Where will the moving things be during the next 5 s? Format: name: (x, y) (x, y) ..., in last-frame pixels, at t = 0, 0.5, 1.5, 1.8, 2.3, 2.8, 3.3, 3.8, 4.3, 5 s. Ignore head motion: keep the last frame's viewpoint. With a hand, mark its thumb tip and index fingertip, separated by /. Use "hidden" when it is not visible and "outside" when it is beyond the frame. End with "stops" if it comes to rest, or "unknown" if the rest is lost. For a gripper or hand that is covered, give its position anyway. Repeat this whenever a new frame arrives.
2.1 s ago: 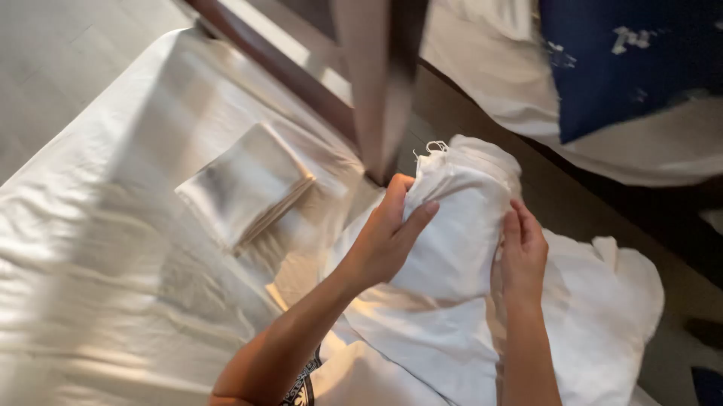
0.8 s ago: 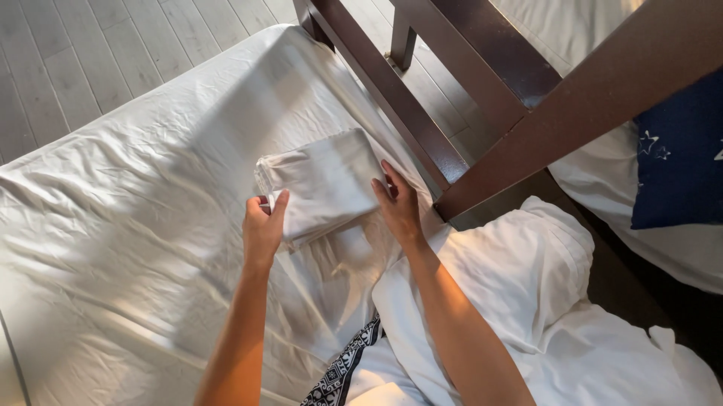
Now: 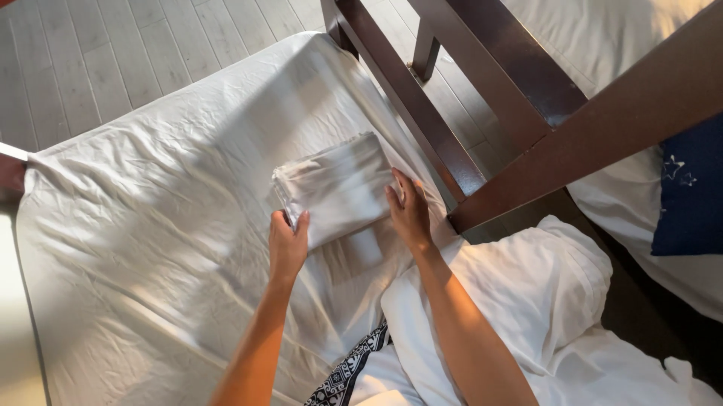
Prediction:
folded white pillowcases: (337, 189) (334, 183) (334, 185) (336, 190) (332, 197) (340, 210) (344, 222) (335, 201) stops
left hand: (306, 214)/(289, 215) (329, 236)/(334, 194) (339, 219)/(329, 203) (360, 218)/(341, 169) (304, 199)/(272, 208) (313, 216)/(304, 219) (318, 231)/(271, 210) (365, 248)/(350, 199) (340, 229)/(313, 189) (527, 238)/(526, 192)
right hand: (386, 189)/(393, 172) (379, 223)/(376, 181) (385, 212)/(387, 181) (371, 216)/(376, 190) (384, 209)/(401, 197) (392, 216)/(389, 215) (385, 217)/(403, 206) (346, 227)/(355, 198) (354, 211)/(372, 182) (621, 264)/(631, 257)

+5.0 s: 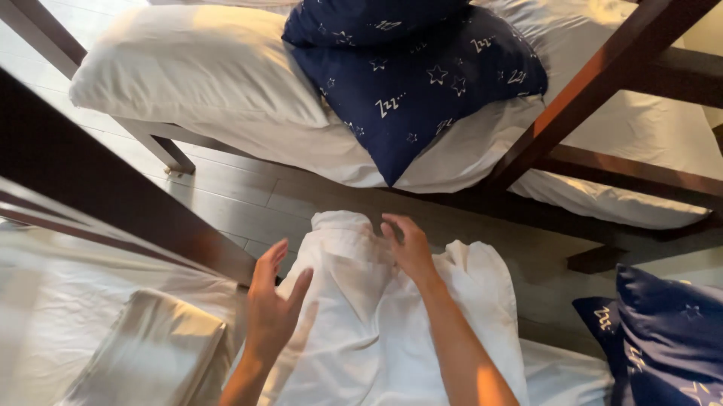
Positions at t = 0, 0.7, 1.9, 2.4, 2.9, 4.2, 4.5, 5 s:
white zippered pillowcase: (198, 65) (214, 64) outside (522, 248) (433, 193) (414, 153) (403, 158) (405, 147)
left hand: (310, 270)/(282, 240) (286, 96)/(258, 123) (386, 136)/(389, 131) (342, 229)/(343, 230) (341, 108)/(325, 93) (340, 196)/(332, 198) (306, 163)/(293, 161) (308, 219)/(302, 210)
right hand: (382, 225)/(384, 214) (387, 208)/(389, 196) (445, 181)/(433, 177) (498, 245)/(497, 222) (491, 271)/(503, 235) (453, 248)/(471, 215) (479, 239)/(487, 215) (481, 242)/(485, 229)

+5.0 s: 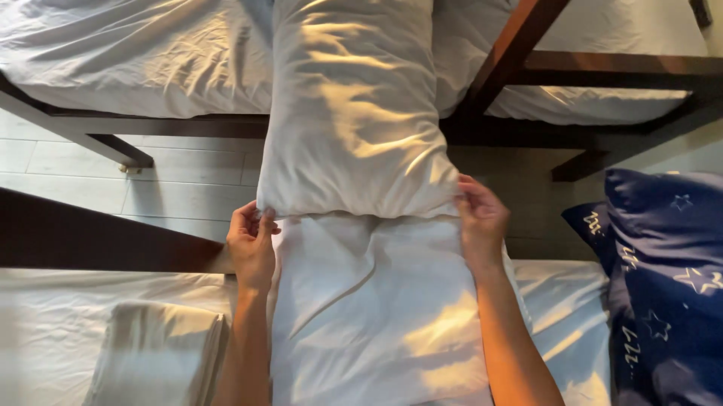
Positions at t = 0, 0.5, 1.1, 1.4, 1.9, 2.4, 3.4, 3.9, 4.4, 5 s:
white zippered pillowcase: (356, 107) (376, 123) (379, 127) (379, 130) (377, 130) (374, 135) (375, 134) (378, 128) stops
left hand: (269, 210)/(262, 201) (307, 240)/(299, 221) (307, 237)/(294, 226) (307, 234)/(296, 225) (307, 235)/(300, 226) (303, 237)/(301, 232) (292, 237)/(293, 227) (317, 244)/(309, 229) (332, 235)/(333, 224) (332, 228)/(332, 221)
right hand: (459, 199)/(461, 184) (464, 211)/(473, 197) (357, 253)/(354, 245) (330, 260)/(329, 250) (316, 243)/(315, 232) (310, 243)/(312, 235) (339, 228)/(342, 230) (334, 235)/(345, 236) (340, 233)/(344, 233) (365, 224)/(372, 228)

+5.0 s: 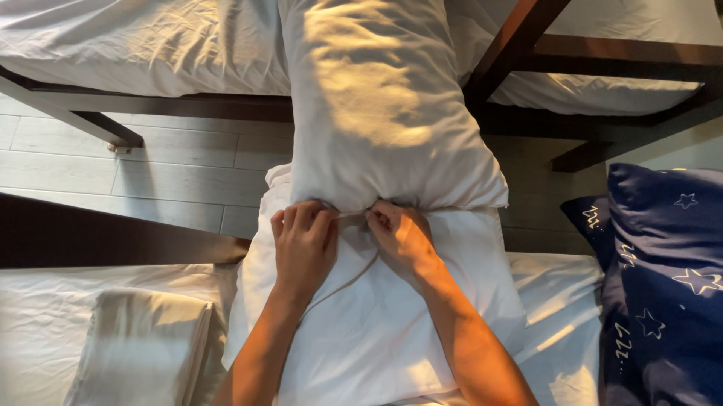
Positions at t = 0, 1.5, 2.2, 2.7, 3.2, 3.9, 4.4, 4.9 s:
white zippered pillowcase: (384, 107) (380, 104) (378, 98) (374, 106) (368, 102) (370, 77) (381, 91) (382, 83)
navy star-patterned pillow: hidden hidden hidden hidden hidden (411, 199) (400, 208) (386, 194)
left hand: (334, 219)/(334, 212) (382, 216)/(391, 197) (381, 210)/(387, 196) (411, 207)/(412, 201) (402, 196)/(401, 191) (405, 160)/(401, 158) (322, 216)/(318, 193) (285, 187)/(282, 184)
right hand: (368, 214)/(374, 219) (397, 209)/(400, 209) (422, 207)/(422, 205) (420, 209)/(424, 209) (471, 196)/(476, 199) (420, 185)/(421, 161) (472, 185)/(466, 185) (514, 127)/(499, 139)

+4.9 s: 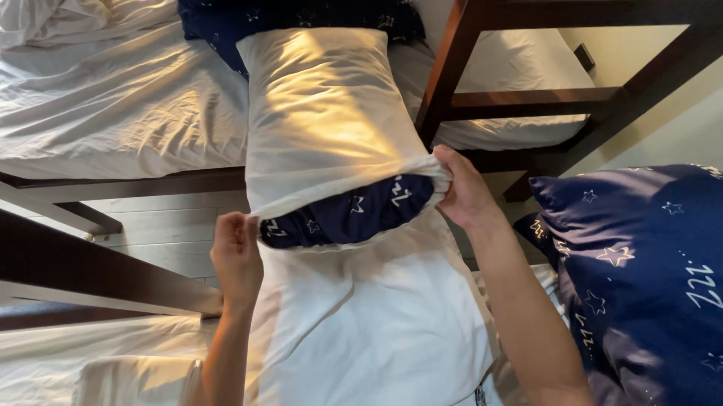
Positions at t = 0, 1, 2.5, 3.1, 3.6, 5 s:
white zippered pillowcase: (330, 124) (337, 153) (324, 174) (328, 172) (331, 172) (321, 171)
navy star-patterned pillow: (348, 215) (368, 251) (344, 239) (344, 239) (344, 239) (344, 259)
left hand: (258, 221)/(256, 219) (257, 247)/(262, 243) (237, 337)/(234, 332) (221, 329)/(216, 323) (233, 321)/(226, 313) (282, 260)/(263, 241)
right hand: (442, 146)/(433, 157) (449, 191)/(442, 194) (356, 190)/(364, 173) (355, 190)/(365, 173) (356, 192)/(365, 177) (352, 216)/(356, 203)

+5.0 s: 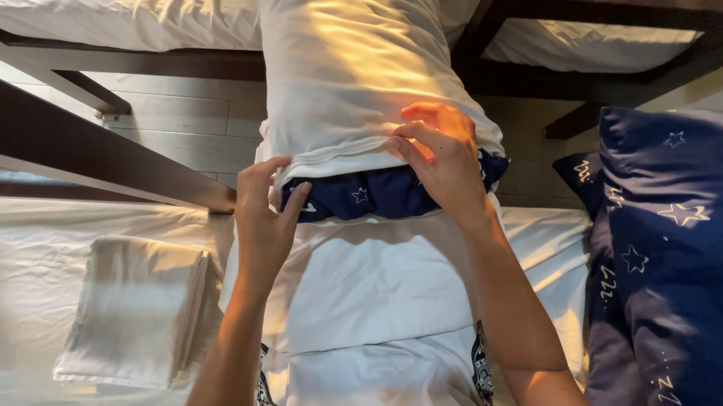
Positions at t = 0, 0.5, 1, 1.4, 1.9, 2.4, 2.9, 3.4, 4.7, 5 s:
white zippered pillowcase: (361, 85) (365, 73) (373, 66) (363, 65) (354, 69) (356, 70) (356, 61) (355, 69) (359, 59) (357, 55)
navy star-patterned pillow: (373, 194) (374, 202) (386, 197) (361, 188) (378, 181) (404, 199) (419, 198) (439, 195) (418, 203) (429, 188)
left hand: (306, 184)/(287, 161) (264, 160)/(277, 163) (303, 172)/(298, 170) (421, 172)/(416, 152) (426, 220)/(423, 206) (319, 189)/(295, 155) (328, 114)/(347, 129) (310, 192)/(301, 185) (335, 143)/(331, 141) (329, 150)/(313, 135)
right hand: (389, 146)/(396, 131) (448, 159)/(454, 143) (486, 184)/(482, 170) (492, 141)/(476, 133) (475, 82)/(459, 94) (493, 121)/(490, 117) (321, 248)/(313, 196) (360, 189)/(362, 175) (329, 258)/(336, 232) (372, 211)/(376, 197)

